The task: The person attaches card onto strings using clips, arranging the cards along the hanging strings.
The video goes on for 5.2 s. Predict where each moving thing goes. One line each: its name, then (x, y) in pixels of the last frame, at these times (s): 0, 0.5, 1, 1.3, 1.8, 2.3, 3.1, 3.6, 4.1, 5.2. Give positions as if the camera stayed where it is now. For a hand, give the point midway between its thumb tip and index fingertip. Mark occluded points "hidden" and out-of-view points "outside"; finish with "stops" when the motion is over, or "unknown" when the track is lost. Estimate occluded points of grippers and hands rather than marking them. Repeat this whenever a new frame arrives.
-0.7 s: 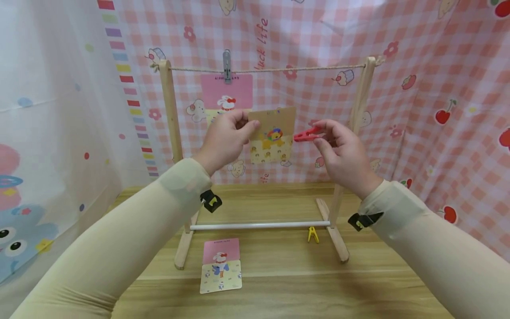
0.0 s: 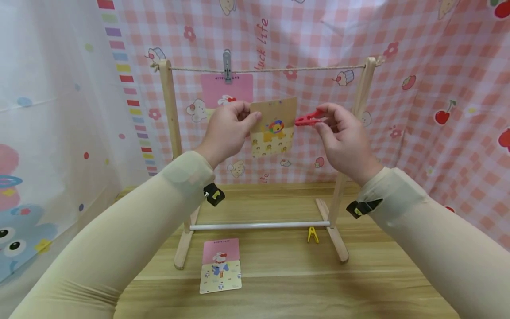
brown lion card: (273, 128) (275, 117) (276, 109) (276, 107) (276, 103) (276, 103) (275, 103) (275, 104) (274, 106) (274, 111)
red clothespin: (308, 120) (310, 106) (311, 91) (313, 80) (308, 68) (302, 63) (294, 67) (292, 71) (289, 75) (287, 82)
left hand: (258, 119) (260, 109) (262, 101) (263, 99) (264, 94) (264, 93) (264, 93) (263, 97) (263, 98) (263, 104)
right hand: (310, 118) (313, 104) (314, 90) (315, 80) (312, 68) (305, 61) (294, 66) (291, 71) (288, 73) (285, 78)

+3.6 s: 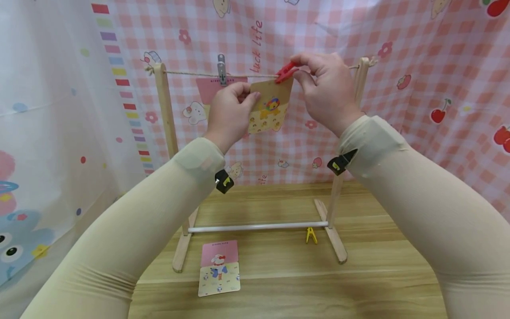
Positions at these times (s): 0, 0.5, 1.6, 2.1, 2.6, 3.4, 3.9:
red clothespin: (286, 72) (283, 77) (282, 83) (281, 85) (280, 86) (281, 84) (282, 80)
right hand: (285, 72) (283, 74) (280, 79) (278, 80) (279, 78) (278, 75) (279, 72)

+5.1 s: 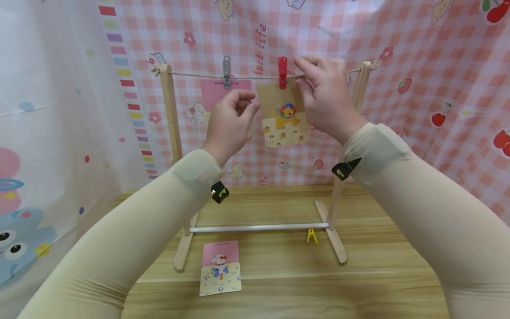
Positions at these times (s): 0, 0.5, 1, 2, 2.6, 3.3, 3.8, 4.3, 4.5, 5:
left hand: (256, 103) (254, 121) (247, 160) (226, 227) (223, 257) stops
right hand: (290, 72) (304, 99) (305, 152) (306, 221) (311, 234) (308, 240) stops

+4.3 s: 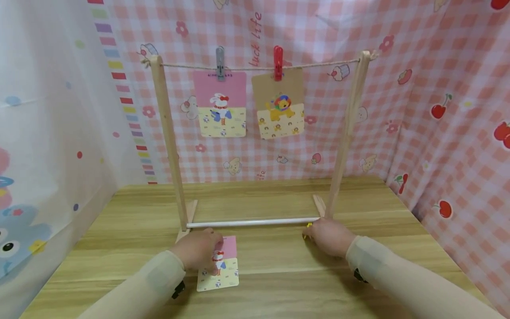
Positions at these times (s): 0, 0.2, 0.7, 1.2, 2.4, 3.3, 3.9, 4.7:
pink bunny card: (218, 263) (218, 263) (218, 263) (218, 263) (222, 265) (225, 263) (230, 258) (238, 241)
yellow clothespin: (308, 231) (307, 231) (306, 235) (304, 236) (302, 237) (303, 235) (301, 230) (299, 220)
left hand: (220, 257) (220, 258) (221, 256) (214, 249) (213, 250) (217, 243) (223, 233) (226, 224)
right hand: (306, 234) (305, 234) (305, 235) (301, 237) (299, 239) (298, 234) (294, 227) (294, 219)

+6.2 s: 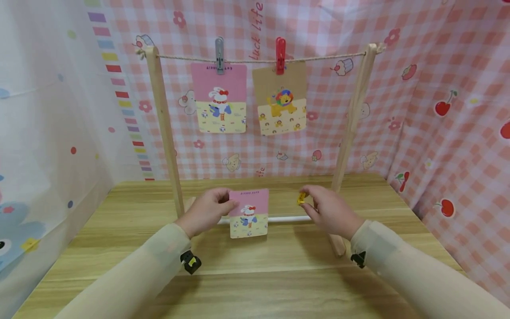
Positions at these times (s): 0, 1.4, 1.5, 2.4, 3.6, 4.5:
pink bunny card: (249, 214) (268, 186) (268, 183) (283, 159) (302, 125) (313, 108)
yellow clothespin: (302, 198) (309, 174) (309, 171) (321, 145) (339, 112) (346, 91)
left hand: (238, 201) (255, 175) (256, 173) (269, 151) (288, 120) (301, 103)
right hand: (297, 199) (304, 176) (305, 173) (318, 145) (335, 114) (345, 92)

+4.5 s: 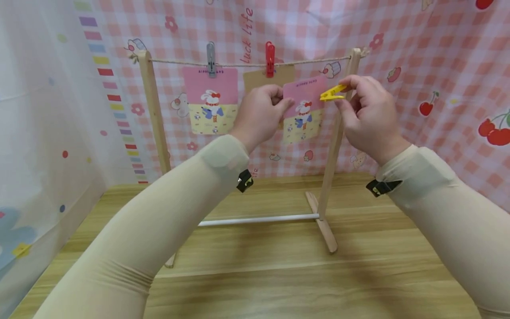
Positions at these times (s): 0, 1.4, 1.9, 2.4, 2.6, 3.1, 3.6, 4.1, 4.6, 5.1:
pink bunny card: (303, 110) (310, 97) stops
yellow clothespin: (333, 93) (337, 57) (332, 62) (329, 65) stops
left hand: (291, 105) (300, 91) stops
right hand: (332, 94) (335, 56) (329, 62) (326, 63) (326, 63) (325, 62) (324, 61) (323, 59) stops

